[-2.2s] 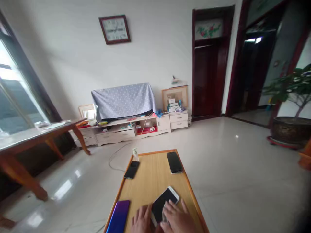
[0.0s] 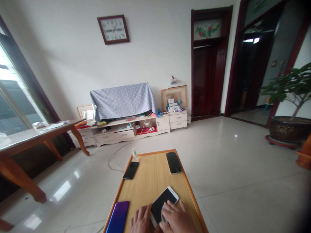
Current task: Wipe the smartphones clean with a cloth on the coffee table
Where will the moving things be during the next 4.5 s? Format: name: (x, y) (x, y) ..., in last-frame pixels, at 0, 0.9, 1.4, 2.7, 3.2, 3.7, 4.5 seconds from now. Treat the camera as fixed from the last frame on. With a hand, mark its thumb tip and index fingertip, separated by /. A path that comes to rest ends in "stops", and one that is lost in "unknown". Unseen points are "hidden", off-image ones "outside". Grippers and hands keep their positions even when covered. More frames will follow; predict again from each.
small white wiping cloth: (163, 217) hidden hidden hidden hidden hidden (162, 196)
right hand: (162, 225)/(159, 214) (157, 228)/(155, 215) (155, 230)/(153, 214) (156, 216)/(152, 210) (154, 218)/(149, 212) (155, 217)/(149, 210) (162, 199)/(159, 193)

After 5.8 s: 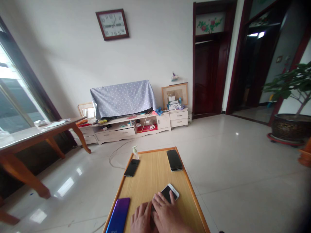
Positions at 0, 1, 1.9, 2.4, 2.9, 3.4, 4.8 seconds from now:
right hand: (154, 213)/(150, 200) (162, 200)/(160, 190) (163, 203)/(163, 190) (163, 199)/(162, 191) (164, 199)/(161, 193) (163, 201)/(160, 196) (151, 226)/(149, 216)

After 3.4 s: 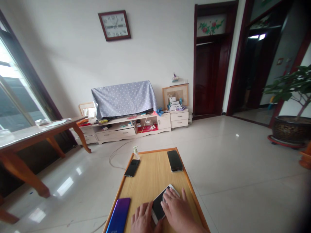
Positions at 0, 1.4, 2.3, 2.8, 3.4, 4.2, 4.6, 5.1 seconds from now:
left hand: (159, 222)/(153, 203) (152, 226)/(152, 203) (158, 222)/(153, 202) (156, 225)/(153, 203) (157, 224)/(153, 202) (154, 227)/(152, 203) stops
right hand: (164, 202)/(161, 196) (153, 226)/(151, 216) (161, 210)/(158, 206) (158, 215)/(155, 209) (159, 216)/(155, 208) (156, 223)/(154, 211) (157, 217)/(154, 210) (155, 223)/(153, 212)

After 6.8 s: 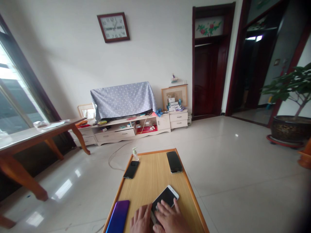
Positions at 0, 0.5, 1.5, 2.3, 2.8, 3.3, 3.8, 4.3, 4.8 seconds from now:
right hand: (154, 227)/(152, 213) (154, 229)/(152, 214) (158, 218)/(155, 209) (154, 227)/(153, 212) (155, 228)/(152, 214) (155, 229)/(151, 215) (155, 225)/(152, 215) (154, 227)/(152, 213) (156, 219)/(153, 207)

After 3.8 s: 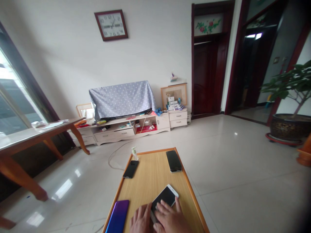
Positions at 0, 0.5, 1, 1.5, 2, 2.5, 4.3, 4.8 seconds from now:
white smartphone: (163, 203) (163, 203) (163, 203) (163, 203) (163, 203) (163, 203) (174, 179) (177, 165)
small white wiping cloth: hidden hidden hidden hidden (167, 195) (170, 194) (185, 195) (186, 182)
left hand: (153, 230)/(151, 205) (151, 230)/(151, 204) (154, 227)/(151, 205) (156, 223)/(153, 204) (159, 222)/(153, 204) (161, 225)/(154, 207) (171, 193)/(170, 197) (176, 175)/(175, 176)
right hand: (155, 226)/(152, 215) (153, 228)/(151, 214) (155, 219)/(153, 207) (157, 213)/(153, 204) (165, 204)/(163, 194) (173, 199)/(167, 196) (180, 184)/(182, 188) (183, 174)/(183, 177)

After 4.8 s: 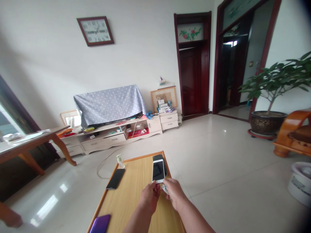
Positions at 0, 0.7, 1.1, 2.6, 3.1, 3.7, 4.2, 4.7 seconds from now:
white smartphone: (158, 171) (159, 166) stops
black smartphone: (116, 179) (116, 179) (116, 179) (118, 179) (121, 185) (135, 212) outside outside
small white wiping cloth: (165, 189) (164, 184) (164, 183) (150, 192) (151, 193) (150, 208) (147, 225) outside
left hand: (156, 182)/(155, 183) (158, 174)/(156, 173) (159, 172)/(155, 170) (120, 184)/(114, 182) (118, 183)/(118, 188) (127, 228)/(125, 220) outside outside
right hand: (162, 180)/(163, 184) (163, 175)/(162, 178) (163, 174)/(162, 176) (150, 183)/(150, 188) (150, 183)/(150, 190) (149, 195)/(150, 203) (146, 225)/(146, 217) outside/(140, 232)

